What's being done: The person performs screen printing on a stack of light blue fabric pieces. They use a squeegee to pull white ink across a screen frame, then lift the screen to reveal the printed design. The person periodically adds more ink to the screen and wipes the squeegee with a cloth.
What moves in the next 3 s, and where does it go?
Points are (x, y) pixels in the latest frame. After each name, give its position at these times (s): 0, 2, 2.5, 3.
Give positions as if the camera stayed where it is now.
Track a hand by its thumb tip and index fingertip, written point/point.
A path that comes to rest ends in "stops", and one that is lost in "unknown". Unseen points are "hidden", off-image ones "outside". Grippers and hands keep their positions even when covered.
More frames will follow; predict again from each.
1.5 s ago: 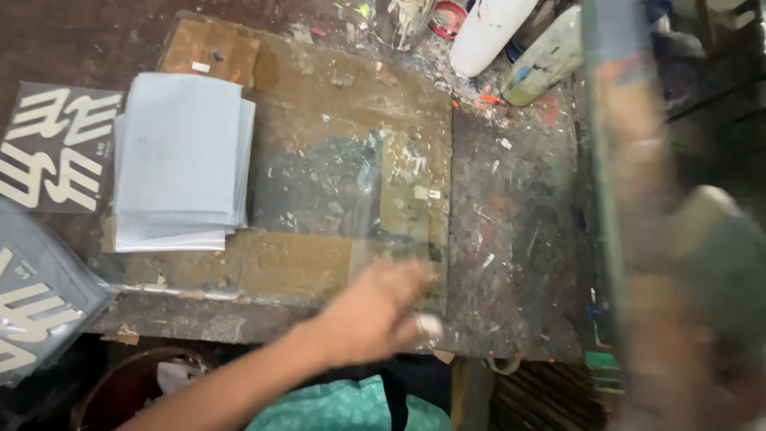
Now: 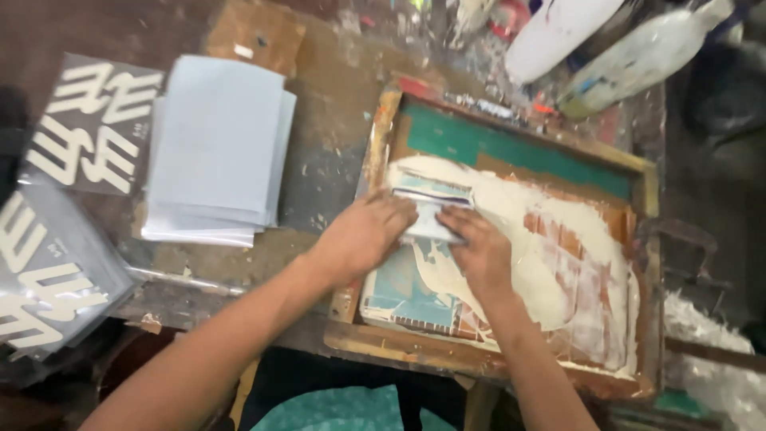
wooden screen printing frame: (503, 239) hidden hidden (571, 236)
small squeegee: (431, 215) hidden hidden (650, 368)
clear plastic sheet: hidden (299, 175) (441, 197) (434, 262)
left hand: (396, 244)/(411, 217) (279, 249)/(289, 207) (478, 293)/(470, 236) (438, 322)/(442, 257)

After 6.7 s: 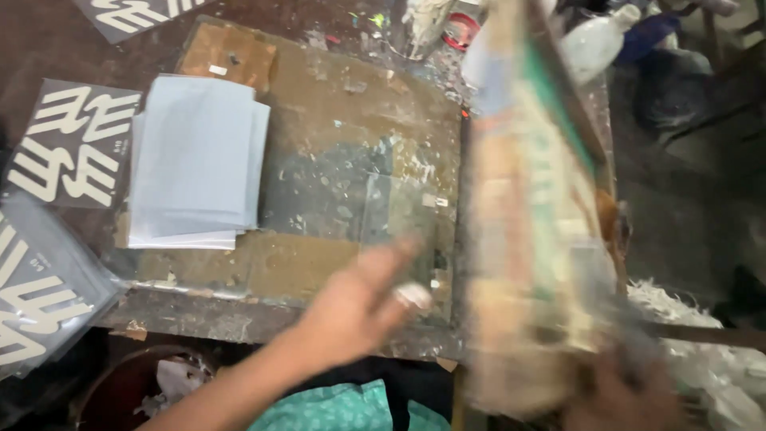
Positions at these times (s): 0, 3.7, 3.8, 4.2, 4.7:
wooden screen printing frame: hidden hidden hidden (460, 235) (463, 215)
small squeegee: hidden hidden hidden (411, 323) (390, 237)
clear plastic sheet: hidden (399, 237) (244, 44) stops
left hand: (417, 307)/(417, 251) (417, 346)/(422, 282) (398, 293)/(400, 229) (334, 260)/(318, 235) (360, 269)/(369, 237)

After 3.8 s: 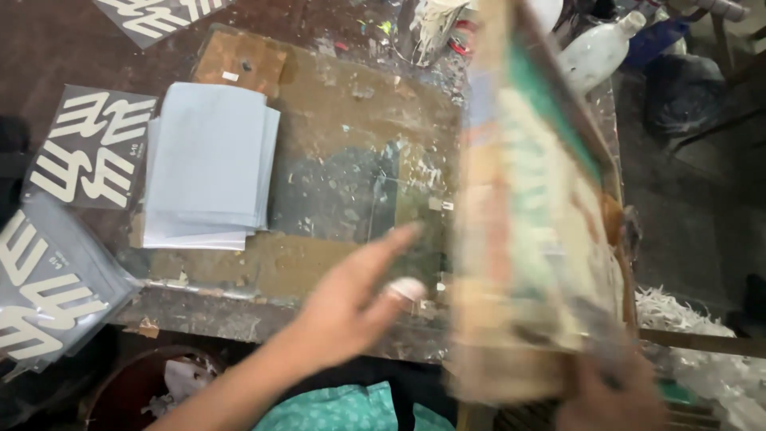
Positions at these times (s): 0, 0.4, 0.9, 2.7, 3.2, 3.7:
wooden screen printing frame: hidden (472, 243) (476, 223) hidden hidden (536, 217)
small squeegee: hidden (422, 330) (403, 244) hidden hidden (606, 328)
clear plastic sheet: hidden hidden hidden (270, 197) (412, 206) (402, 249)
left hand: (412, 299)/(414, 236) (348, 266)/(332, 241) (373, 276)/(382, 244) (247, 268)/(257, 228) (449, 296)/(444, 242) (407, 313)/(413, 253)

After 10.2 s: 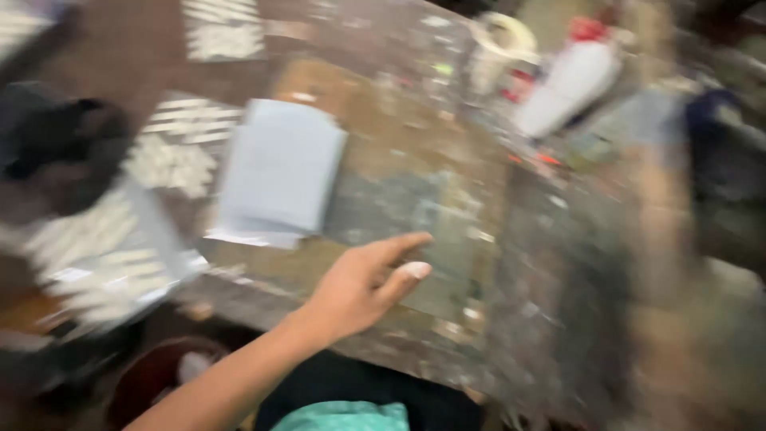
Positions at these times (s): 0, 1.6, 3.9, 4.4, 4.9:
wooden screen printing frame: (664, 227) (503, 267) hidden hidden (565, 248)
small squeegee: hidden (447, 294) hidden hidden (661, 395)
clear plastic sheet: hidden hidden (311, 199) (431, 219) (365, 51)
left hand: (422, 271)/(426, 239) (398, 267)/(393, 241) (301, 262)/(307, 227) (471, 313)/(459, 257) (446, 322)/(445, 271)
right hand: outside/(539, 408) (477, 318)/(466, 291) unknown

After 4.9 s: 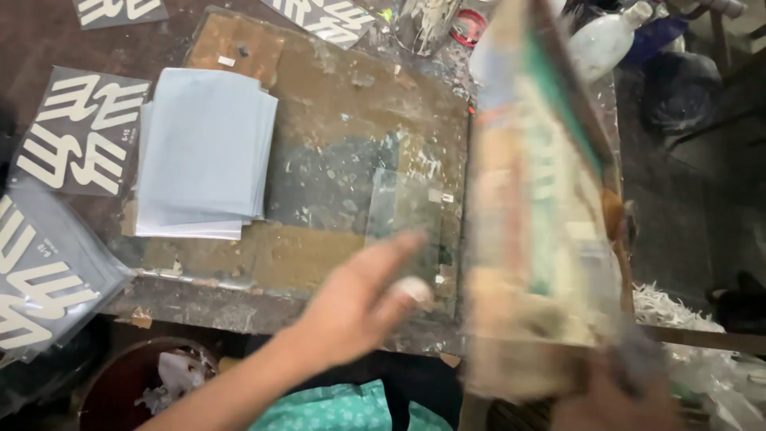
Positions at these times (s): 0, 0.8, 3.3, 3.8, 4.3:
wooden screen printing frame: (541, 210) (468, 227) hidden hidden (574, 189)
small squeegee: (634, 353) (405, 188) hidden hidden (658, 310)
clear plastic sheet: hidden hidden (270, 174) (413, 179) (416, 224)
left hand: (414, 298)/(414, 244) (390, 209)/(388, 184) (246, 232)/(253, 200) (444, 266)/(440, 214) (432, 303)/(429, 244)
right hand: (557, 374)/(555, 347) (430, 214)/(418, 191) unknown

